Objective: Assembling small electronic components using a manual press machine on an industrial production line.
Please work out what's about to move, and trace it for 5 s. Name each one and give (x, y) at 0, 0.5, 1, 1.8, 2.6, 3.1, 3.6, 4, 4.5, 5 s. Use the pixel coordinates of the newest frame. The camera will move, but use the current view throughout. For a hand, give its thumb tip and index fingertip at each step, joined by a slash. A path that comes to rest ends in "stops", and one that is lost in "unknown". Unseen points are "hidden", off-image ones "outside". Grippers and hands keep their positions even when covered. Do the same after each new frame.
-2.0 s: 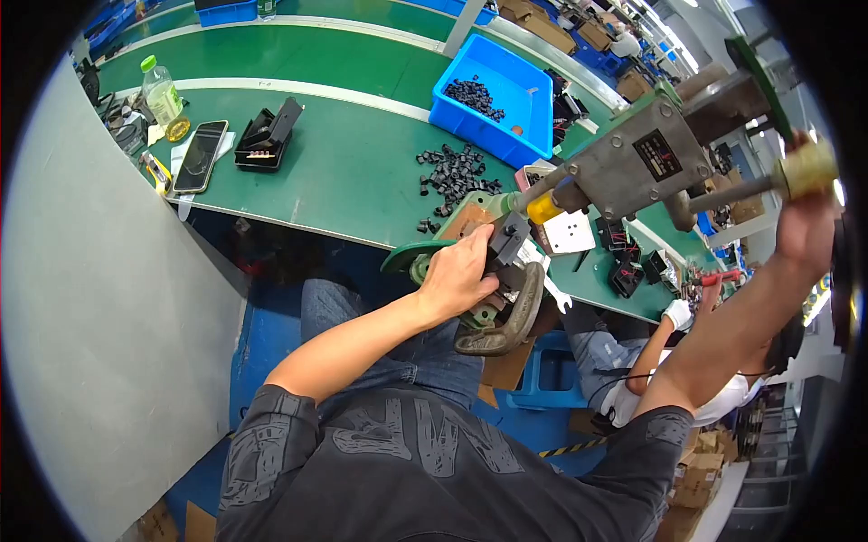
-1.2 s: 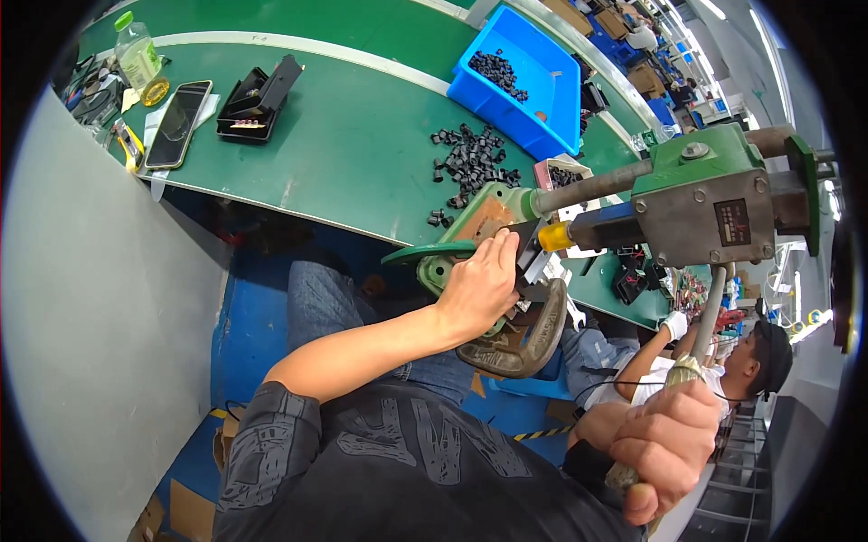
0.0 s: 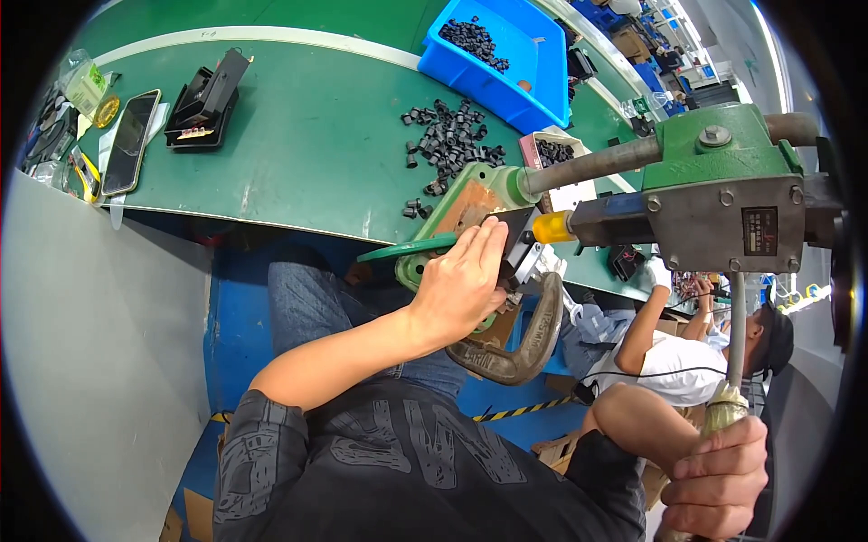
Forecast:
press lever with taped handle: (726, 411) (680, 405) (657, 399) (832, 234) (765, 230) stops
black housing with red wires and circuit board: (515, 247) (515, 250) (512, 249) (493, 232) (346, 279) (383, 342) (408, 351) (404, 348) (394, 345) (386, 343)
small black knob: (528, 237) hidden hidden (503, 212) (353, 233) (398, 307) (424, 332) (420, 328) (406, 325) (400, 322)
metal tweezers: (586, 242) (586, 242) (586, 242) (586, 242) (593, 245) (544, 340) (483, 357) (486, 363) (476, 358) (470, 362)
left hand: (490, 285)/(499, 227) (491, 286)/(499, 229) (492, 284)/(500, 229) (478, 264)/(484, 214) (320, 249)/(351, 201) (394, 302)/(430, 274) (411, 323)/(427, 286) (403, 320)/(414, 277) (387, 324)/(391, 271) (379, 326)/(382, 274)

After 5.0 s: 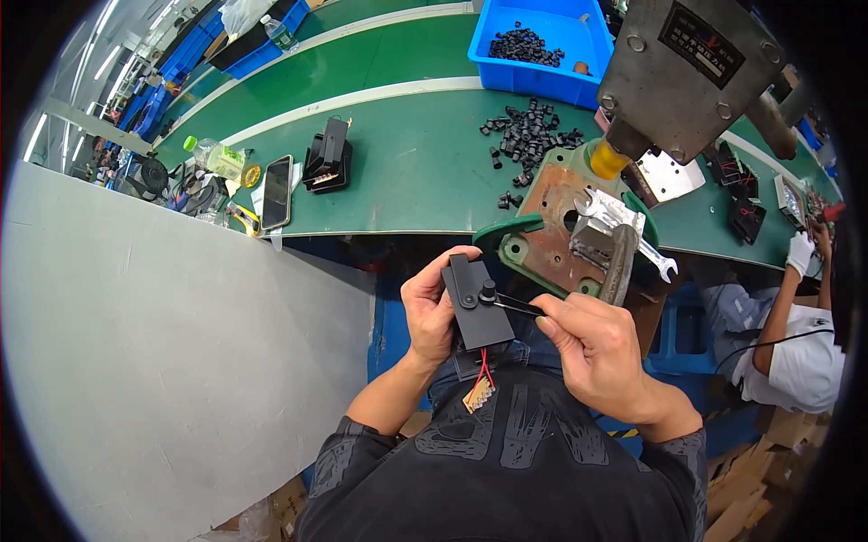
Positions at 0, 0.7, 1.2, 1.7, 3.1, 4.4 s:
black housing with red wires and circuit board: (477, 308) (470, 291) (481, 301) (460, 245) (502, 319) (442, 310)
small black knob: (488, 289) (479, 273) (492, 282) (469, 222) hidden (496, 275)
metal tweezers: (521, 305) (533, 289) (517, 300) (494, 244) (702, 206) (702, 206)
left hand: (469, 292)/(469, 251) (459, 276)/(466, 244) (468, 281)/(474, 248) (444, 235)/(447, 208) (495, 300)/(509, 264) (430, 288)/(430, 247)
right hand: (550, 325)/(538, 310) (570, 305)/(561, 285) (555, 315)/(546, 297) (530, 267)/(518, 245) (531, 309)/(529, 290) (506, 258)/(496, 264)

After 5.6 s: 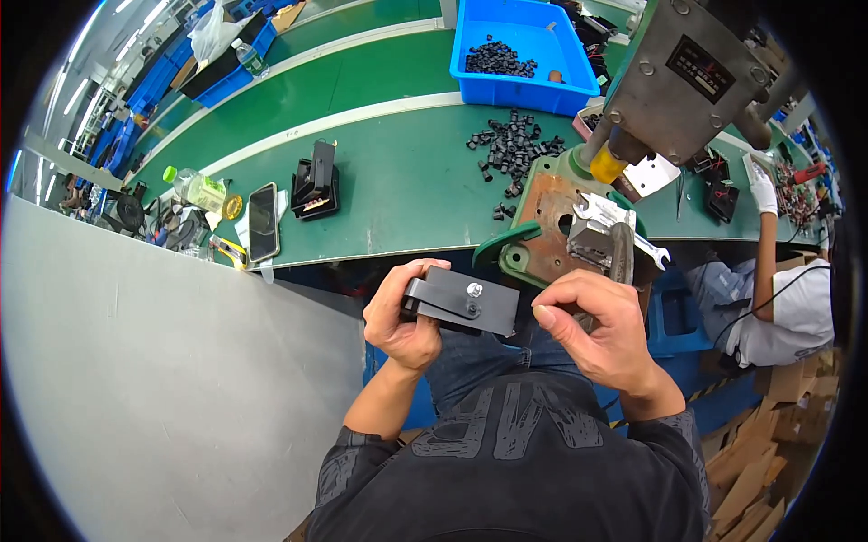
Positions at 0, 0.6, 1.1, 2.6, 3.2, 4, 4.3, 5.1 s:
black housing with red wires and circuit board: (462, 304) (489, 293) (506, 285) (538, 318) (575, 308) (593, 308) stops
small black knob: hidden hidden hidden (622, 286) (634, 272) (637, 284) (635, 287) (635, 294)
left hand: (447, 295)/(432, 263) (458, 283)/(438, 249) (473, 277)/(454, 239) (510, 299)/(504, 258) (554, 294)/(559, 247) (577, 290)/(582, 243) (575, 292)/(582, 245) (584, 292)/(588, 254)
right hand: (540, 317)/(539, 299) (548, 335)/(548, 280) (565, 326)/(565, 274) (619, 291)/(619, 272) (646, 260)/(629, 257) (654, 262)/(631, 276) (650, 263)/(629, 276) (647, 270)/(630, 282)

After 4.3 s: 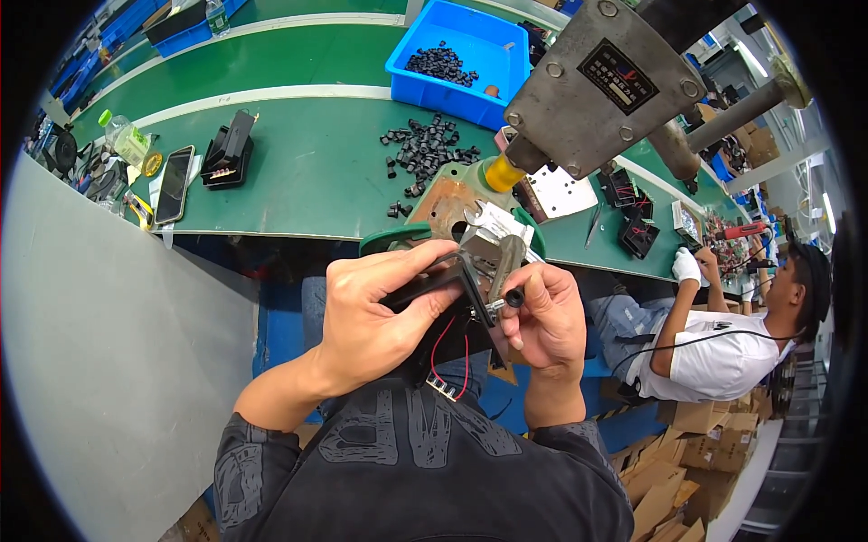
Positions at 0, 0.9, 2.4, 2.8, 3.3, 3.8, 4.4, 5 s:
black housing with red wires and circuit board: (461, 312) (462, 317) (395, 314) (385, 369) (389, 408) (380, 355) (369, 345) (366, 246)
small black knob: (514, 298) (514, 306) (416, 282) (417, 298) (419, 317) (420, 333) (402, 316) (342, 265)
left hand: (445, 294)/(457, 246) (454, 295)/(461, 255) (405, 286)/(417, 252) (416, 310)/(426, 301) (416, 337)/(432, 323) (404, 323)/(426, 331) (385, 308)/(417, 316) (340, 260)/(344, 241)
right hand: (535, 276)/(510, 287) (529, 282)/(510, 293) (504, 282)/(470, 278) (458, 260)/(420, 332) (401, 304)/(391, 386) (400, 217)/(400, 301) (408, 227)/(388, 280) (373, 303)/(394, 240)

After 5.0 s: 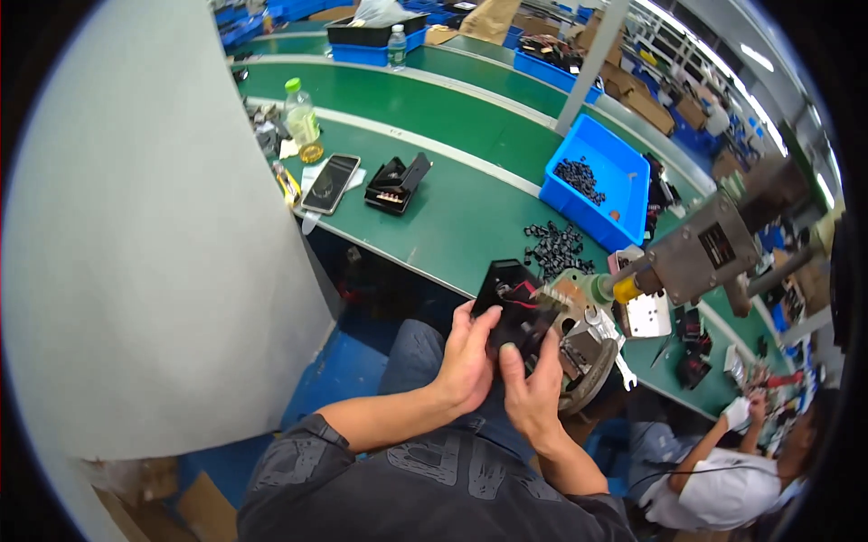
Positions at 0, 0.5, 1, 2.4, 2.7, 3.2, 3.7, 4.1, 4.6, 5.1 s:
black housing with red wires and circuit board: (515, 309) (537, 278) hidden (437, 372) (441, 384) (449, 401) (452, 399) (452, 394) (439, 368) (426, 359)
small black knob: (485, 317) (461, 278) hidden (394, 355) (401, 358) (410, 373) (412, 378) (410, 369) (407, 351) (404, 342)
left hand: (492, 313)/(494, 299) (473, 298)/(473, 298) (411, 361)/(415, 362) (396, 356)/(389, 345) (404, 359)/(399, 349) (417, 373)/(414, 367) (415, 371)/(416, 371) (418, 365)/(412, 362) (414, 347)/(404, 350) (407, 339)/(394, 346)
right hand: (508, 354)/(538, 312) (512, 287)/(534, 258) (745, 206)/(795, 182) (415, 384)/(427, 343) (420, 387)/(442, 349) (437, 388)/(466, 362) (441, 388)/(464, 359) (441, 384)/(463, 356) (440, 382)/(428, 366) (461, 350)/(432, 387)

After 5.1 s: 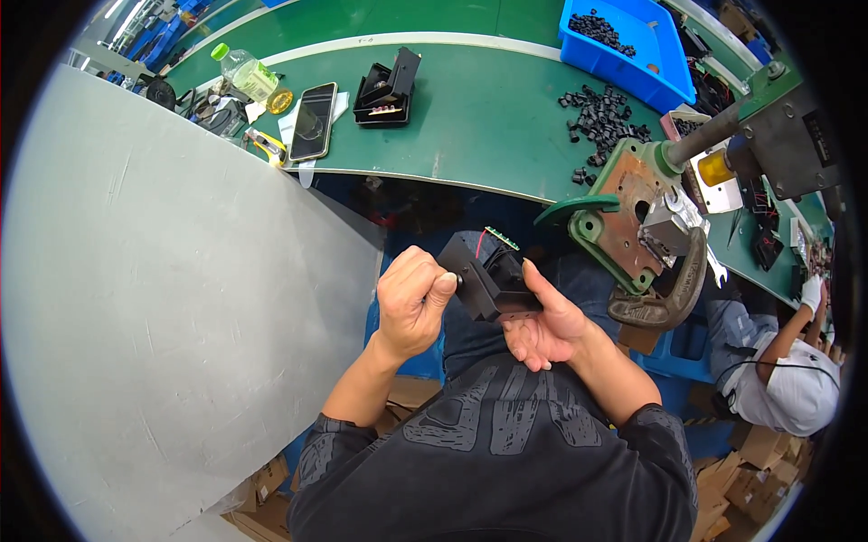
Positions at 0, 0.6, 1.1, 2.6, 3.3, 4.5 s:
black housing with red wires and circuit board: (488, 276) (501, 280) (503, 279) outside hidden hidden
small black knob: (457, 280) (485, 285) (488, 284) hidden hidden hidden
left hand: (460, 279)/(447, 290) (489, 292)/(474, 286) (477, 280)/(481, 279) (481, 53)/(478, 50) (443, 184)/(445, 185) (412, 240)/(410, 240)
right hand: (526, 267)/(504, 324) (525, 274)/(503, 311) (526, 283)/(500, 308) (556, 363)/(546, 349) (704, 127)/(711, 132) (739, 118)/(738, 114)

